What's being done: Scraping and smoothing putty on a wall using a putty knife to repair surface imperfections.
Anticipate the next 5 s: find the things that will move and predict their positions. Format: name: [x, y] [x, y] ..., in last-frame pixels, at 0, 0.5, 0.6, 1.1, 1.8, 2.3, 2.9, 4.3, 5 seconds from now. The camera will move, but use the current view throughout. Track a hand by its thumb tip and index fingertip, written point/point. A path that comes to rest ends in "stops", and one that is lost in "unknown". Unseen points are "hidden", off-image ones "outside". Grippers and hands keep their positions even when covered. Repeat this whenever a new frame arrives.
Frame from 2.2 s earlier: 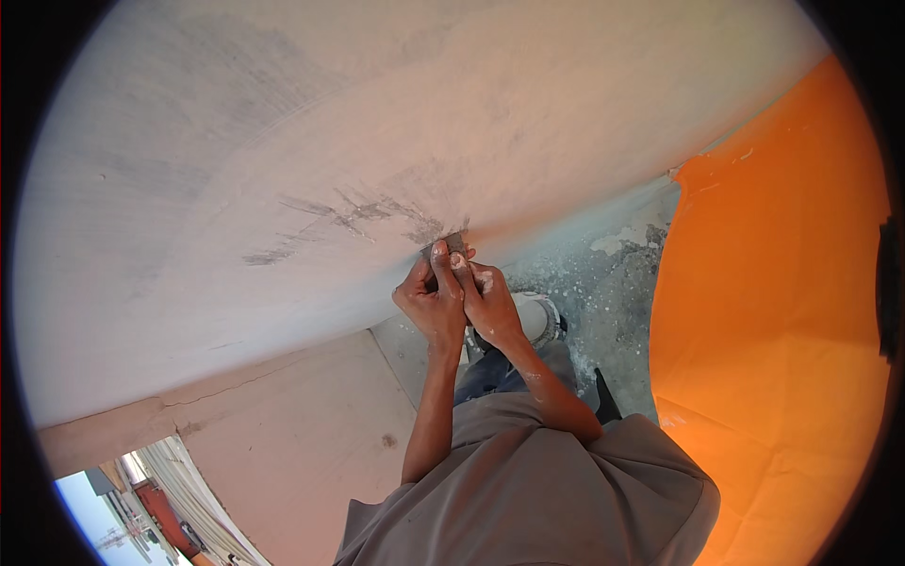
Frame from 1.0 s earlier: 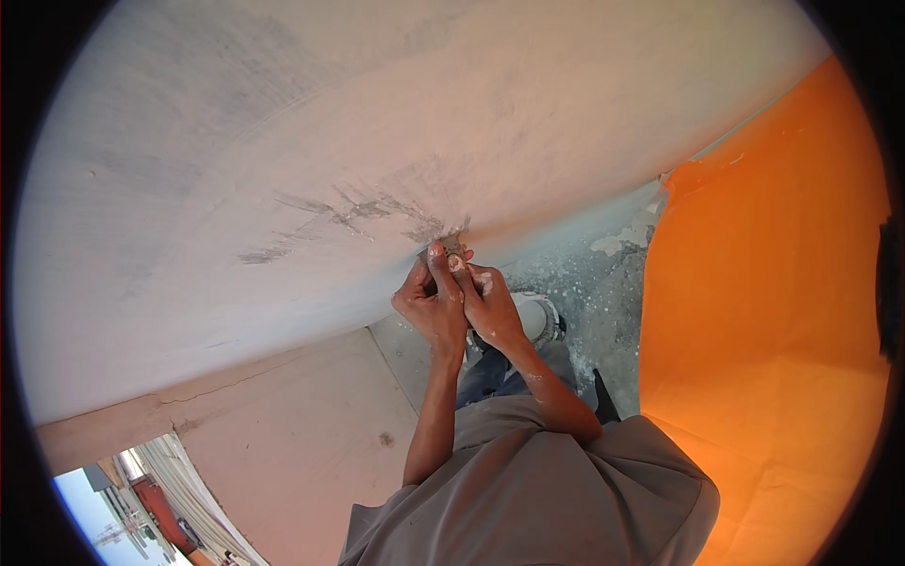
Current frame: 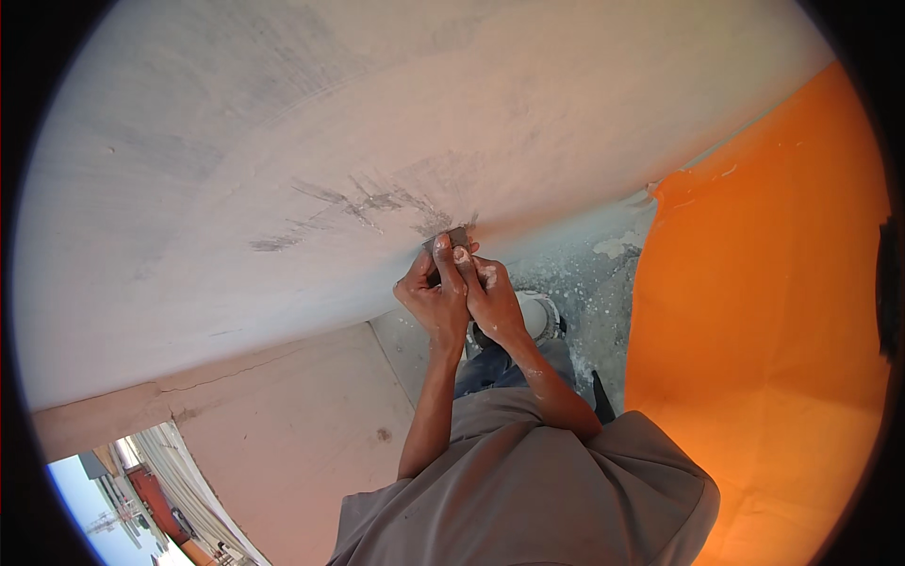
metal putty knife with wooden handle: [457, 246] [460, 238] [455, 246] [459, 243] [458, 238] [461, 233] [434, 224] [425, 249] [560, 366]
left hand: [441, 238]/[457, 240] [444, 233]/[460, 237] [443, 236]/[460, 239] [445, 235]/[464, 239] [442, 226]/[463, 230] [446, 227]/[468, 217] [418, 226]/[454, 221] [411, 262]/[429, 249] [411, 248]/[381, 197]
right hand: [458, 249]/[458, 283] [460, 247]/[459, 281] [459, 250]/[460, 284] [462, 248]/[463, 283] [460, 247]/[464, 281] [463, 237]/[461, 265] [444, 235]/[448, 261] [430, 256]/[436, 296] [552, 375]/[555, 378]

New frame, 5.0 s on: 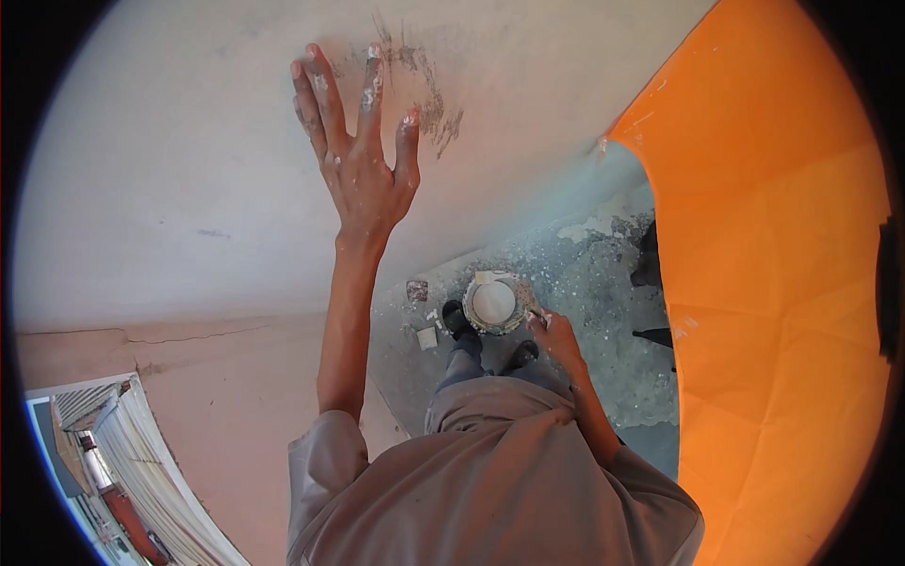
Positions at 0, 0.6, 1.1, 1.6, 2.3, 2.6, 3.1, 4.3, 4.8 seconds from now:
metal putty knife with wooden handle: [536, 310] [570, 353] [549, 314] [530, 197] [450, 170] [456, 158] [457, 163] [448, 169] [440, 156]
left hand: [416, 119]/[402, 70] [438, 95]/[428, 36] [427, 199]/[449, 164] [473, 187]/[488, 157] [442, 176]/[451, 165] [445, 162]/[454, 150] [443, 160]/[459, 160] [438, 169]/[452, 175] [430, 164]/[442, 169]
right hand: [529, 318]/[532, 324] [572, 361]/[570, 359] [550, 318]/[542, 323] [527, 205]/[519, 208] [458, 178]/[456, 170] [461, 166]/[455, 147] [459, 171]/[450, 158] [449, 173]/[444, 166] [438, 165]/[434, 160]

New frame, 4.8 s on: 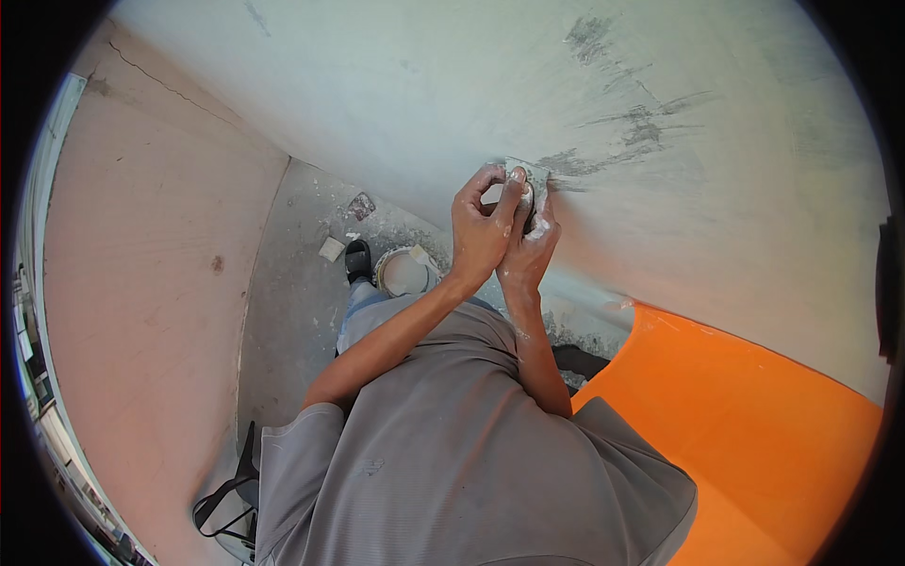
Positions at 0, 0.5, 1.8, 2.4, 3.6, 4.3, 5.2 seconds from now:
metal putty knife with wooden handle: [527, 188] [509, 177] [499, 181] [498, 178] [499, 169] [485, 172] [490, 171]
left hand: [515, 187]/[516, 198] [500, 167]/[498, 183] [493, 169]/[490, 177] [496, 164]/[492, 169] [499, 156]/[491, 160] [487, 158]/[482, 168] [488, 158]/[485, 171]
right hand: [519, 193]/[517, 181] [506, 181]/[502, 173] [499, 180]/[483, 175] [497, 175]/[485, 168] [495, 170]/[481, 167] [485, 170]/[473, 169] [487, 173]/[485, 168]

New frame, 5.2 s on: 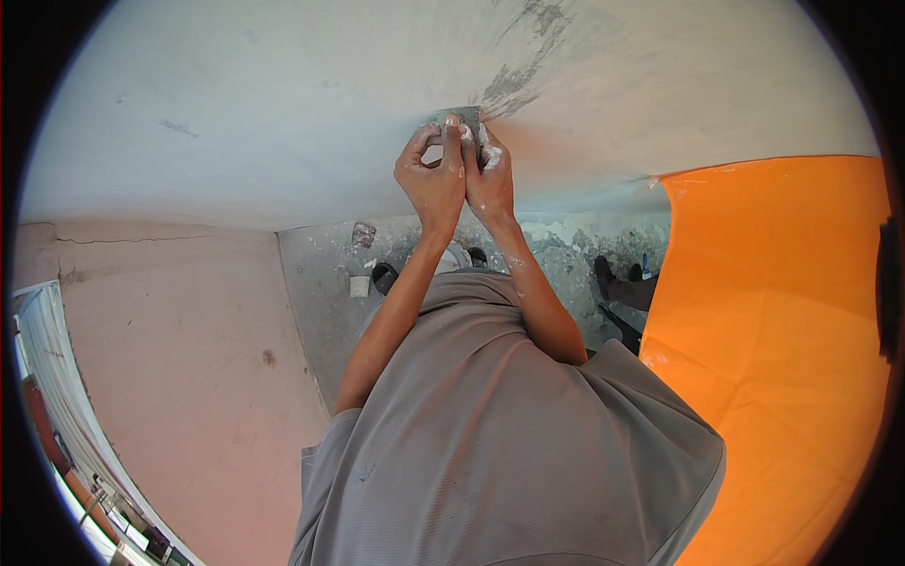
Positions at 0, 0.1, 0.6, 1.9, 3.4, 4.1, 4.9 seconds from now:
metal putty knife with wooden handle: [462, 129] [464, 125] [465, 121] [471, 123] [476, 120] [484, 97] [484, 98]
left hand: [453, 118]/[458, 131] [454, 122]/[458, 134] [454, 118]/[457, 131] [458, 117]/[464, 128] [466, 108]/[466, 118] [475, 87]/[475, 102] [474, 90]/[476, 106]
right hand: [461, 132]/[455, 130] [461, 131]/[454, 129] [463, 129]/[456, 128] [469, 127]/[465, 119] [475, 118]/[461, 123] [480, 106]/[469, 119] [485, 104]/[472, 119]

